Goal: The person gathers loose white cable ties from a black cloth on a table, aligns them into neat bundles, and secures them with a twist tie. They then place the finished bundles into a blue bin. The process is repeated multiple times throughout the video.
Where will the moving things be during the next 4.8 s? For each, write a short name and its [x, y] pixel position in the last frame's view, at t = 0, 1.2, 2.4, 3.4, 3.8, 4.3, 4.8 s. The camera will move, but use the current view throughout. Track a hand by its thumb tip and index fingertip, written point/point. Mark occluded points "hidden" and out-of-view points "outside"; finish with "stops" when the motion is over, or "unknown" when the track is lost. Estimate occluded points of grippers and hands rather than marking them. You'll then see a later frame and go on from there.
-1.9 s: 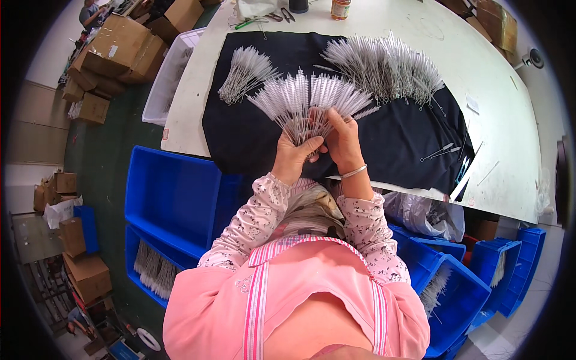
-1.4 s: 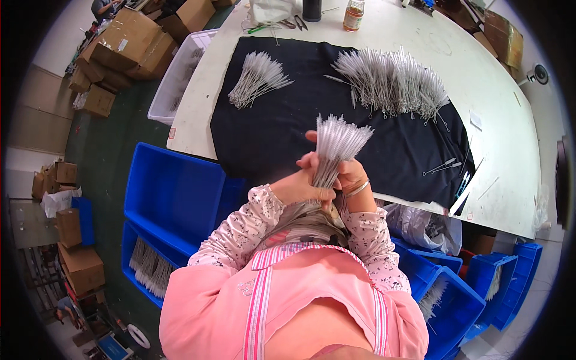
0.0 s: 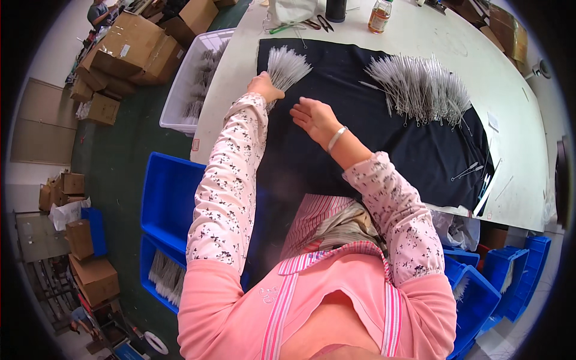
bundle of white wire brushes: [284, 74] [283, 100] [295, 120] [213, 206] [207, 206] [189, 180] [193, 172]
left hand: [281, 96]/[265, 80] [288, 85]/[293, 75] [283, 113]/[292, 115] [211, 210]/[212, 204] [210, 200]/[210, 201] [195, 177]/[188, 188] [201, 164]/[189, 181]
right hand: [301, 97]/[297, 102] [257, 99]/[257, 88] [284, 137]/[292, 130] [279, 65]/[278, 51] [220, 134]/[205, 122] [212, 155]/[203, 142] [214, 158]/[207, 142]

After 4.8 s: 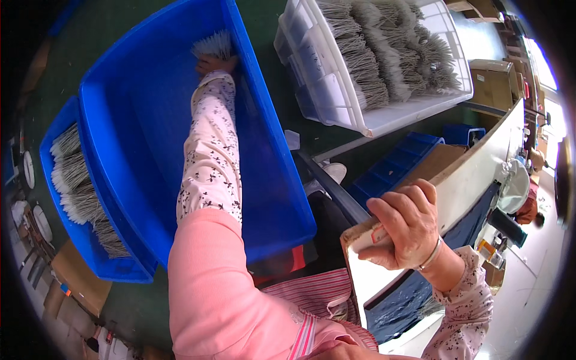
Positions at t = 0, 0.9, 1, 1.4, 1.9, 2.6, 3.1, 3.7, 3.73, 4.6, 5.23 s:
bundle of white wire brushes: [214, 49] [214, 61] [214, 63] [213, 74] stops
bundle of white wire brushes: hidden hidden hidden hidden [448, 273] [443, 271] [446, 274] [444, 279] [444, 280] [370, 356] [420, 346]
left hand: [236, 58]/[199, 56] [359, 328]/[390, 272] [442, 309]/[453, 286] [447, 295]/[438, 276] [444, 279]/[439, 266] [439, 259]/[438, 258] [441, 271]/[440, 271] [440, 278]/[440, 276] [439, 281]/[440, 278] [397, 349]/[383, 359] [423, 347]/[430, 343]
right hand: [358, 256]/[374, 204] [317, 232]/[333, 204] [358, 268]/[371, 255] [440, 292]/[439, 291] [436, 280]/[435, 282] [445, 294]/[447, 286] [438, 291]/[440, 285] [442, 294]/[443, 288] [443, 294]/[444, 288] [385, 342]/[395, 345] [416, 344]/[427, 333]

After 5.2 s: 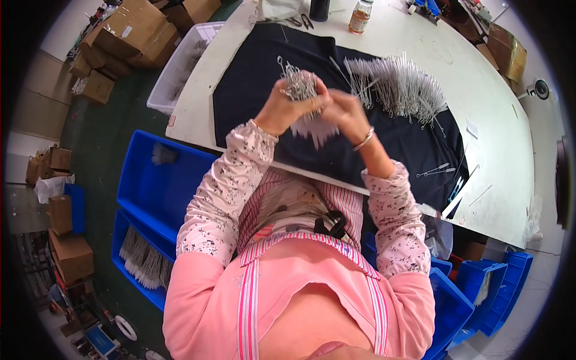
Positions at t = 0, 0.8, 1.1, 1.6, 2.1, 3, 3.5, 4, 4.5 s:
bundle of white wire brushes: [306, 106] [307, 130] [316, 123] [307, 134] [324, 83] [295, 106] [297, 101] [299, 101] [302, 101]
left hand: [327, 103]/[324, 93] [322, 118]/[325, 99] [326, 112]/[327, 108] [320, 125]/[323, 118] [261, 99]/[259, 86] [313, 150]/[315, 135] [311, 145]/[315, 125] [309, 142]/[315, 123] [311, 139]/[313, 126]
right hand: [320, 114]/[317, 97] [287, 119]/[289, 107] [307, 105]/[310, 99] [295, 122]/[301, 118] [363, 51]/[370, 67] [319, 117]/[313, 115] [312, 109]/[310, 107] [322, 105]/[316, 105] [317, 107]/[315, 107]

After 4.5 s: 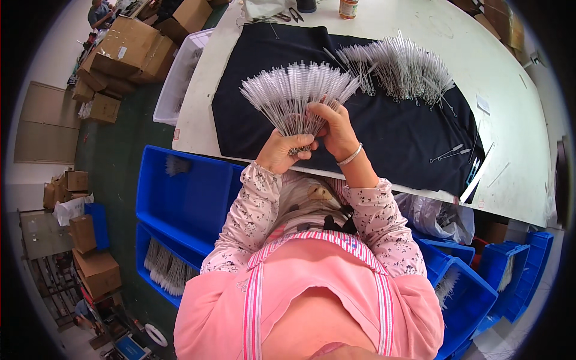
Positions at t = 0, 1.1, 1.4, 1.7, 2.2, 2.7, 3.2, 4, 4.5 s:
bundle of white wire brushes: [297, 99] [310, 101] [310, 103] [314, 107] [293, 97] [259, 64] stops
bundle of white wire brushes: hidden hidden hidden hidden hidden hidden [388, 62] [364, 59] [346, 57]
left hand: [312, 136]/[313, 122] [301, 123]/[313, 127] [291, 119]/[316, 122] [306, 132]/[320, 135] [309, 127]/[302, 126] [273, 74]/[238, 74] [274, 76]/[239, 72] [385, 66]/[380, 65] [363, 63]/[364, 63]
right hand: [313, 103]/[312, 103] [318, 109]/[309, 105] [317, 108]/[309, 106] [313, 116]/[307, 116] [331, 115]/[328, 113] [391, 75]/[417, 66] [386, 77]/[395, 75] [377, 82]/[382, 71] [359, 78]/[366, 68]

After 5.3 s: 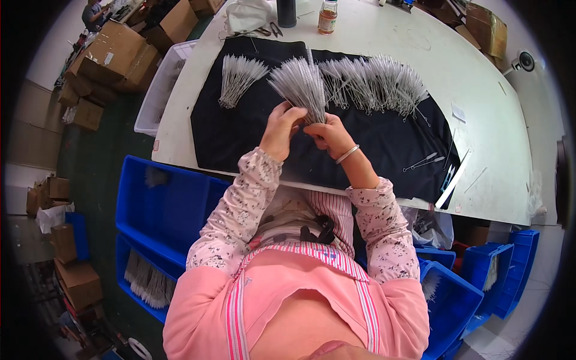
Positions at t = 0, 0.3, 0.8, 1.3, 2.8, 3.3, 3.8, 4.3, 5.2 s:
bundle of white wire brushes: [303, 90] [281, 105] [291, 119] [283, 138] [293, 108] [277, 116] [264, 110] [274, 109] [283, 115]
left hand: [303, 113]/[302, 103] [298, 139]/[313, 122] [307, 123]/[305, 109] [298, 116]/[289, 86] [216, 115]/[217, 110] [306, 146]/[301, 136] [290, 145]/[290, 143] [286, 132]/[288, 133] [280, 131]/[286, 133]
right hand: [308, 129]/[309, 125] [303, 149]/[303, 147] [276, 101]/[274, 75] [244, 112]/[239, 78] [316, 69]/[329, 82] [299, 133]/[286, 129] [285, 127]/[284, 125] [292, 121]/[289, 125] [292, 125]/[291, 124]

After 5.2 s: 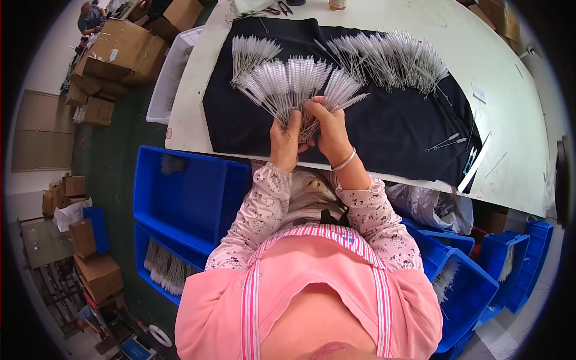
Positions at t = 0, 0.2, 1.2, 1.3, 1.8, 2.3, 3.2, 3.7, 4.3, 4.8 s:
bundle of white wire brushes: [251, 56] [251, 56] [251, 56] [251, 56] [251, 56] [251, 56] [252, 52] [214, 48] [251, 65] [309, 99]
bundle of white wire brushes: [300, 94] [303, 94] [312, 94] [313, 93] [316, 95] [327, 105] [340, 114] [330, 113] [327, 112] [335, 104]
left hand: [298, 110]/[304, 112] [302, 112]/[303, 111] [300, 111]/[306, 112] [298, 111]/[306, 113] [312, 113]/[306, 116] [329, 150]/[324, 135] [260, 69]/[232, 54] [224, 64]/[214, 64] [259, 79]/[272, 63] [329, 123]/[322, 100]
right hand: [309, 103]/[309, 103] [306, 102]/[308, 101] [312, 104]/[313, 97] [314, 104]/[313, 98] [322, 107]/[314, 105] [332, 115]/[307, 106] [328, 117]/[323, 109] [328, 108]/[315, 114] [328, 101]/[314, 108] [332, 103]/[324, 98]

